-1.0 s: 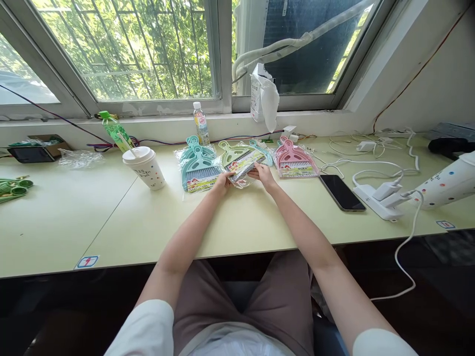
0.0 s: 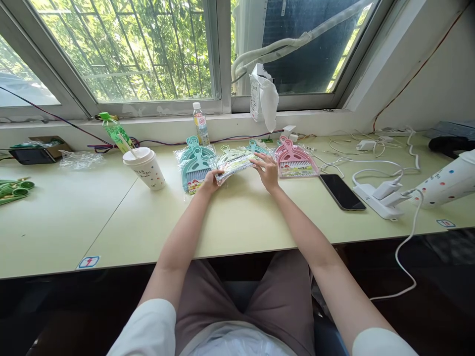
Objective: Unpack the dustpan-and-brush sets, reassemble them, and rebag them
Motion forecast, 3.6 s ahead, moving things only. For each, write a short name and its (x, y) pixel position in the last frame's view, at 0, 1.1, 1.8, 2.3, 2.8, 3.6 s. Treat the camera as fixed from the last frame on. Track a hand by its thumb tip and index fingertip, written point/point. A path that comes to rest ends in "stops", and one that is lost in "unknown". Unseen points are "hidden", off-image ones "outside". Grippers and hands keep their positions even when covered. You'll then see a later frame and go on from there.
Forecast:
bagged green dustpan sets: (235, 163) (240, 161) (242, 163) (246, 159) (246, 158) (242, 159)
left hand: (224, 172)/(224, 170) (231, 177)/(231, 174) (232, 178)/(230, 174) (238, 173)/(234, 160) (237, 172)/(238, 169) (230, 170)/(217, 157)
right hand: (252, 163)/(249, 160) (256, 161)/(256, 163) (254, 167)/(256, 160) (259, 167)/(263, 160) (259, 166)/(262, 159) (254, 167)/(258, 160)

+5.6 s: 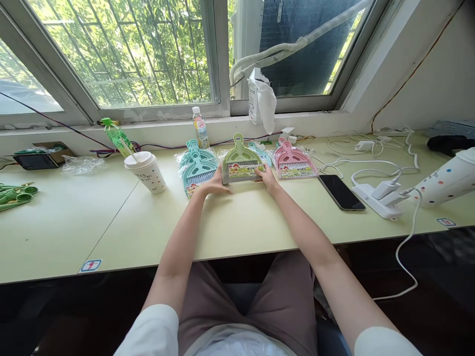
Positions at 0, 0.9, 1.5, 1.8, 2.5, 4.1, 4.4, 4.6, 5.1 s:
bagged green dustpan sets: (242, 162) (246, 162) (245, 163) (244, 165) (241, 167) (236, 169) (236, 169) (234, 170) (220, 170)
bagged teal dustpan sets: (198, 170) (198, 170) (199, 167) (199, 166) (199, 165) (198, 162) (199, 161) (198, 160) (192, 159)
left hand: (231, 193)/(225, 161) (223, 182)/(231, 166) (218, 186)/(220, 180) (213, 177)/(216, 178) (210, 179)/(212, 177) (216, 182)/(214, 169) (213, 183)/(215, 168) (208, 178)/(212, 166) (206, 166)/(197, 158)

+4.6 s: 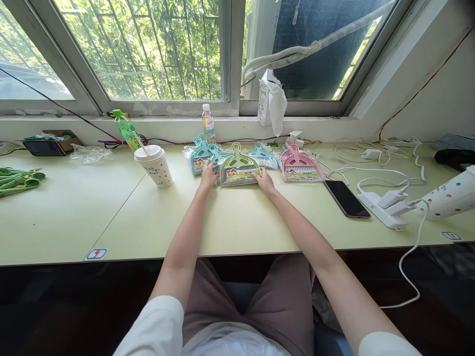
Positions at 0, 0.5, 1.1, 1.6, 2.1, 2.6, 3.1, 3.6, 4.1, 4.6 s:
bagged green dustpan sets: (240, 169) (226, 168) (222, 167) (222, 165) (221, 165) (221, 163) (220, 163) (223, 165) (224, 165) (215, 165)
pink dustpan: (300, 162) (300, 162) (300, 162) (300, 162) (300, 162) (300, 162) (300, 162) (299, 161) (301, 160) (248, 167)
pink hand brush: (300, 164) (300, 164) (300, 164) (300, 164) (300, 164) (300, 164) (300, 164) (300, 163) (301, 162) (249, 168)
clear plastic bag: (301, 165) (301, 165) (301, 165) (301, 165) (301, 165) (301, 165) (301, 165) (301, 163) (302, 162) (250, 167)
colorful label card: (303, 176) (303, 176) (303, 176) (303, 176) (303, 176) (303, 176) (303, 176) (309, 175) (311, 174) (257, 174)
left hand: (214, 176)/(218, 164) (212, 164)/(204, 155) (239, 179)/(240, 178) (224, 173)/(224, 175) (229, 176)/(230, 178) (222, 173)/(225, 174) (222, 172)/(226, 175) (227, 174)/(231, 176) (227, 173)/(233, 175) unknown
right hand: (252, 173)/(256, 170) (239, 170)/(242, 168) (240, 170)/(243, 169) (237, 170)/(243, 169) (237, 170)/(242, 170) (241, 167)/(241, 169) (280, 176)/(283, 164) (286, 175)/(283, 165) (289, 169)/(281, 161) (245, 183)/(241, 191)

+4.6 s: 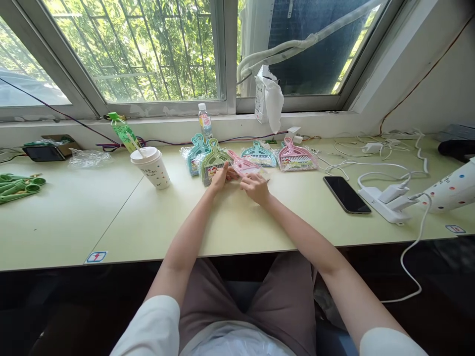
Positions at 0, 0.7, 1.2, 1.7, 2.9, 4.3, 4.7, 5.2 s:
pink dustpan: (244, 166) (238, 159) (234, 159) (237, 161) (243, 163) (253, 158) stops
pink hand brush: (246, 167) (241, 161) (236, 161) (240, 163) (246, 164) (255, 159) stops
clear plastic bag: (246, 166) (240, 157) (234, 157) (238, 158) (243, 160) (253, 154) stops
colorful label card: (255, 172) (249, 167) (244, 166) (248, 168) (255, 169) (263, 165) stops
right hand: (243, 181)/(240, 190) (242, 183)/(233, 177) (255, 181)/(247, 178) (252, 168)/(255, 164) (255, 165)/(264, 160) (265, 162)/(272, 158) stops

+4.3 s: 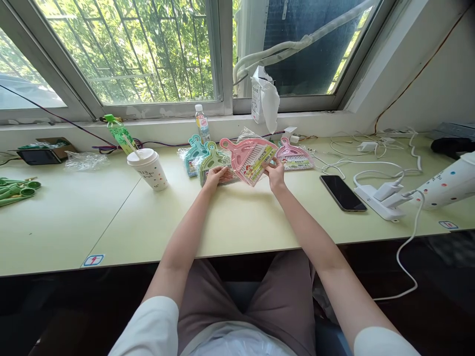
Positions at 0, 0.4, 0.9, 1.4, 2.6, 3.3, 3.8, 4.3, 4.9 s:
pink dustpan: (249, 158) (248, 159) (251, 158) (254, 156) (250, 162) (242, 165) (245, 175) (249, 175) (259, 160)
pink hand brush: (252, 159) (250, 160) (252, 159) (256, 158) (251, 163) (245, 166) (246, 175) (250, 175) (262, 161)
clear plastic bag: (249, 154) (249, 155) (250, 154) (255, 153) (250, 159) (242, 161) (240, 172) (241, 173) (196, 157)
colorful label card: (260, 165) (257, 167) (260, 165) (262, 165) (259, 167) (254, 169) (256, 173) (259, 173) (271, 162)
left hand: (230, 167)/(231, 172) (246, 184)/(246, 187) (244, 181)/(244, 184) (255, 183)/(252, 190) (244, 178)/(242, 182) (221, 162)/(223, 164) (224, 161)/(221, 158) (223, 163)/(224, 164) (195, 166)/(179, 161)
right hand: (262, 162)/(269, 158) (260, 164)/(267, 161) (261, 164)/(267, 161) (264, 164)/(270, 160) (262, 165)/(267, 162) (255, 166)/(261, 162) (255, 172)/(257, 166) (260, 172)/(260, 165) (272, 163)/(277, 159)

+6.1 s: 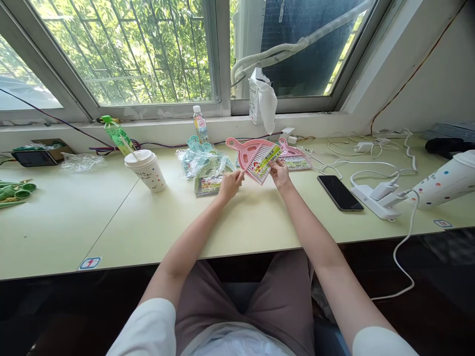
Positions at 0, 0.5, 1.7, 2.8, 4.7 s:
pink dustpan: (255, 158) (248, 164) (247, 179) (250, 179) (232, 151)
pink hand brush: (257, 160) (250, 167) (248, 183) (252, 185) (289, 157)
colorful label card: (266, 161) (265, 163) hidden (273, 175) (273, 175)
left hand: (243, 171)/(244, 177) (240, 167)/(239, 165) (238, 169)/(241, 173) (240, 168)/(245, 169) (206, 152)/(215, 156)
right hand: (267, 161)/(271, 158) (264, 163)/(266, 162) (252, 167)/(253, 170) (247, 170)/(249, 174) (285, 148)/(280, 154)

